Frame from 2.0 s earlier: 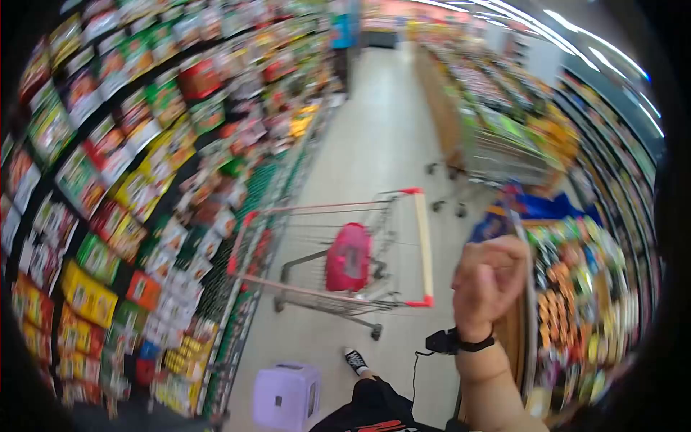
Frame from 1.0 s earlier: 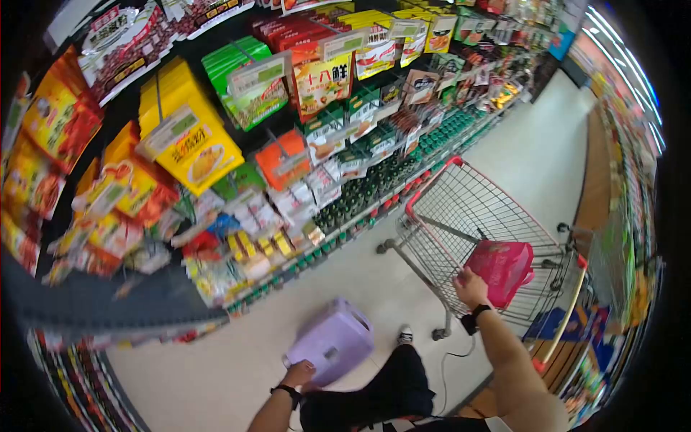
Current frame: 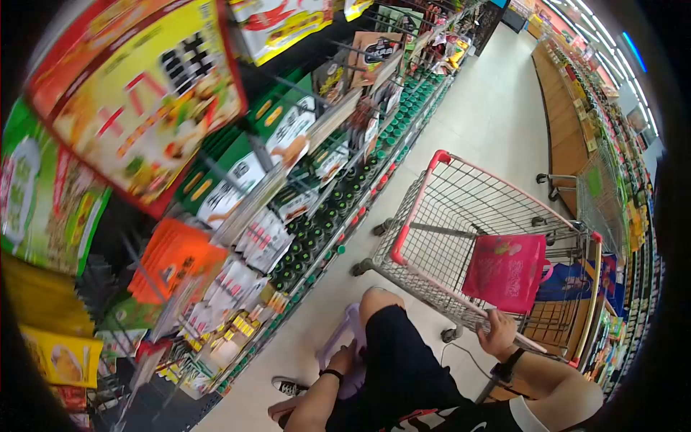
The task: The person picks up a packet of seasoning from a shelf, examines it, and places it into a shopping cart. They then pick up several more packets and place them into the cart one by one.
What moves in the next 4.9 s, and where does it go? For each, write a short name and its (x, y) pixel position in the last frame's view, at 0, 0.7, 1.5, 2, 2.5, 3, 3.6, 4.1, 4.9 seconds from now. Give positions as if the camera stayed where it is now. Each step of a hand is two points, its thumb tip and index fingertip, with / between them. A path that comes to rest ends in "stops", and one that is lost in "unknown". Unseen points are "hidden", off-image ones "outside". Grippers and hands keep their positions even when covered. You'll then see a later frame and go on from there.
wire shopping cart with red trim: (484, 251) (492, 263) (473, 251) stops
purple plastic stool: (343, 351) (344, 346) (345, 369) stops
white and orange seasoning packet: hidden hidden (216, 339) (216, 339) (215, 321) (244, 367) (308, 358) (311, 351) (313, 349)
left hand: (354, 357)/(354, 342) (353, 356)/(347, 348) (385, 414)/(375, 406) (280, 391)/(273, 383) (224, 327)/(212, 322) (242, 373)/(235, 362) (322, 373)/(306, 357) (323, 359)/(315, 349) (329, 357)/(319, 347)
right hand: (481, 327)/(489, 318) (469, 333)/(475, 319) (350, 386)/(334, 381) (353, 316)/(348, 319) (364, 305)/(359, 309) (353, 314)/(348, 317) (323, 365)/(310, 350) (324, 349)/(318, 342) (324, 345)/(319, 341)

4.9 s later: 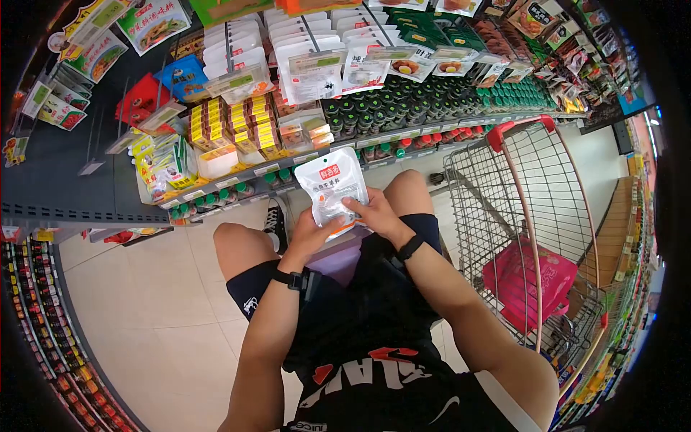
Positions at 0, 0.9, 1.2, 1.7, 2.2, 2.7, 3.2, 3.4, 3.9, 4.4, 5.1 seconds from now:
white and orange seasoning packet: (334, 191) (341, 184) (333, 182) (333, 185) (339, 196) (342, 205) (328, 197) (329, 194) (331, 185) (330, 187) (573, 83)
left hand: (341, 218)/(336, 200) (331, 207)/(329, 197) (330, 207)/(329, 200) (332, 210)/(330, 203) (340, 220)/(337, 210) (337, 212)/(337, 207) (324, 203)/(323, 202) (324, 203)/(321, 198) (336, 210)/(325, 196) (333, 208)/(325, 194) (322, 198)/(325, 186)
right hand: (345, 200)/(340, 196) (347, 201)/(339, 197) (344, 197)/(343, 186) (342, 205)/(339, 191) (345, 200)/(342, 188) (343, 204)/(339, 195) (337, 211)/(334, 201) (337, 214)/(332, 202) (342, 197)/(339, 187) (340, 201)/(352, 172) (582, 112)/(584, 102)

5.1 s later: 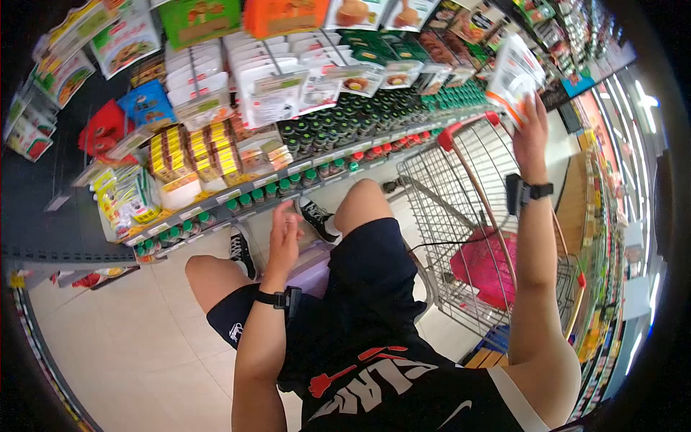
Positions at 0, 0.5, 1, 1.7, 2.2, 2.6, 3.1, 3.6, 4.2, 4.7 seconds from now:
white and orange seasoning packet: (514, 81) (452, 192) (436, 178) (422, 187) stops
white and orange seasoning packet: (202, 104) (202, 104) (202, 104) (202, 104) (202, 104) (199, 106) (191, 142) (260, 213) (297, 200) (305, 200)
left hand: (292, 215)/(292, 203) (311, 234)/(303, 222) (310, 243)/(305, 235) (326, 235)/(321, 229) (312, 237)/(307, 230) (289, 240)/(283, 232) (283, 235)/(277, 228) (269, 236)/(265, 219) (313, 231)/(301, 214) (296, 218)/(289, 210)
right hand: (524, 103)/(526, 94) (465, 198)/(462, 184) (450, 184)/(442, 171) (486, 147)/(485, 153) (271, 159)/(261, 154) (208, 136)/(214, 103) (206, 132)/(199, 135) (277, 208)/(270, 192) (301, 224)/(303, 198) (314, 206)/(310, 200)

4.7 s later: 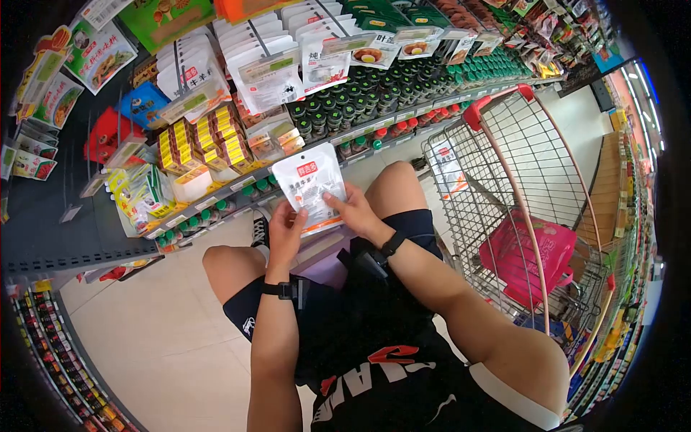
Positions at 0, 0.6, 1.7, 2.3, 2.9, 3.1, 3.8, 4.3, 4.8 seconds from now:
white and orange seasoning packet: (313, 189) (293, 194) (312, 203) (312, 213) (300, 199) (298, 192) (307, 194) (447, 40) (559, 115)
left hand: (305, 209)/(299, 200) (304, 214)/(296, 204) (310, 222)/(308, 212) (313, 223)/(311, 214) (296, 214)/(299, 210) (304, 216)/(302, 209) (291, 233)/(317, 215) (310, 230)/(314, 230) (321, 227)/(323, 227)
right hand: (324, 195)/(321, 188) (313, 221)/(314, 193) (322, 201)/(317, 198) (316, 210)/(312, 207) (313, 221)/(309, 214) (312, 217)/(312, 205) (326, 228)/(327, 175) (444, 73)/(445, 35) (562, 126)/(548, 112)

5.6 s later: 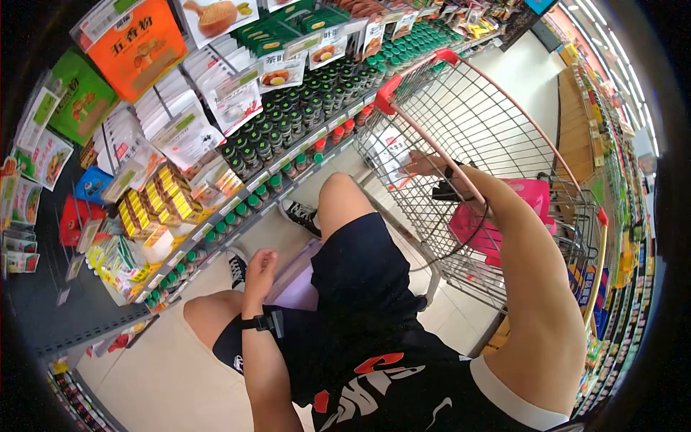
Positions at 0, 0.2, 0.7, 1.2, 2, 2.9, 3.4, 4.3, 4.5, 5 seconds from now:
white and red seasoning packet: (188, 138) (188, 138) (188, 138) (188, 138) (188, 138) (186, 140) (192, 166) (241, 239) stops
left hand: (274, 255)/(275, 253) (279, 256)/(278, 255) (280, 257)/(277, 255) (280, 257)/(277, 254) (276, 267)/(270, 260) (266, 267)/(259, 259) (266, 269)/(261, 261) (267, 259)/(258, 255) (272, 256)/(259, 252) (256, 250)/(252, 243)
right hand: (400, 170)/(407, 160) (397, 169)/(406, 157) (390, 170)/(393, 151) (423, 115)/(417, 112) (267, 331)/(257, 331) (211, 160)/(207, 145) (203, 157)/(209, 152) (258, 260)/(255, 244) (260, 249)/(257, 243) (264, 246)/(257, 239)

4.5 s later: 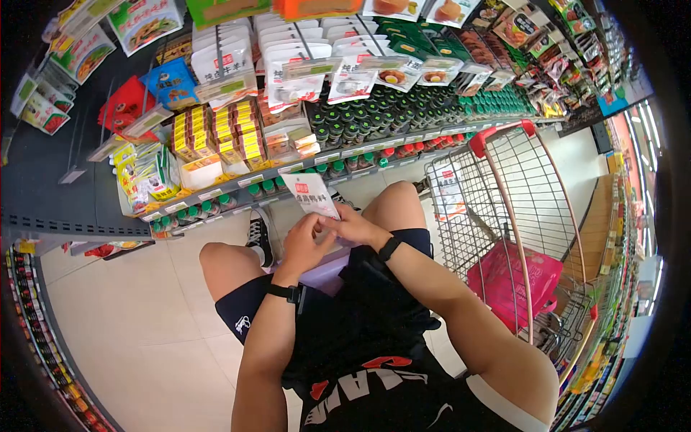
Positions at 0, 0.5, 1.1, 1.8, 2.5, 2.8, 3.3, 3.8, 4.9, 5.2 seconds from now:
white and red seasoning packet: (312, 198) (315, 201) (322, 211) (306, 208) (310, 195) (308, 195) (312, 198) (311, 204) (309, 206) (317, 207)
left hand: (333, 231)/(321, 223) (319, 219)/(314, 212) (321, 224)/(318, 217) (303, 211)/(300, 208) (313, 217)/(309, 209) (316, 218)/(310, 210) (318, 220)/(313, 212) (305, 213)/(306, 208) (301, 211)/(305, 207) (304, 211)/(313, 211)
right hand: (320, 220)/(315, 213) (326, 219)/(319, 210) (327, 207)/(322, 203) (319, 229)/(312, 218) (322, 217)/(317, 209) (323, 209)/(317, 203) (323, 213)/(319, 206) (322, 213)/(318, 206) (324, 204)/(323, 199) (326, 207)/(326, 206)

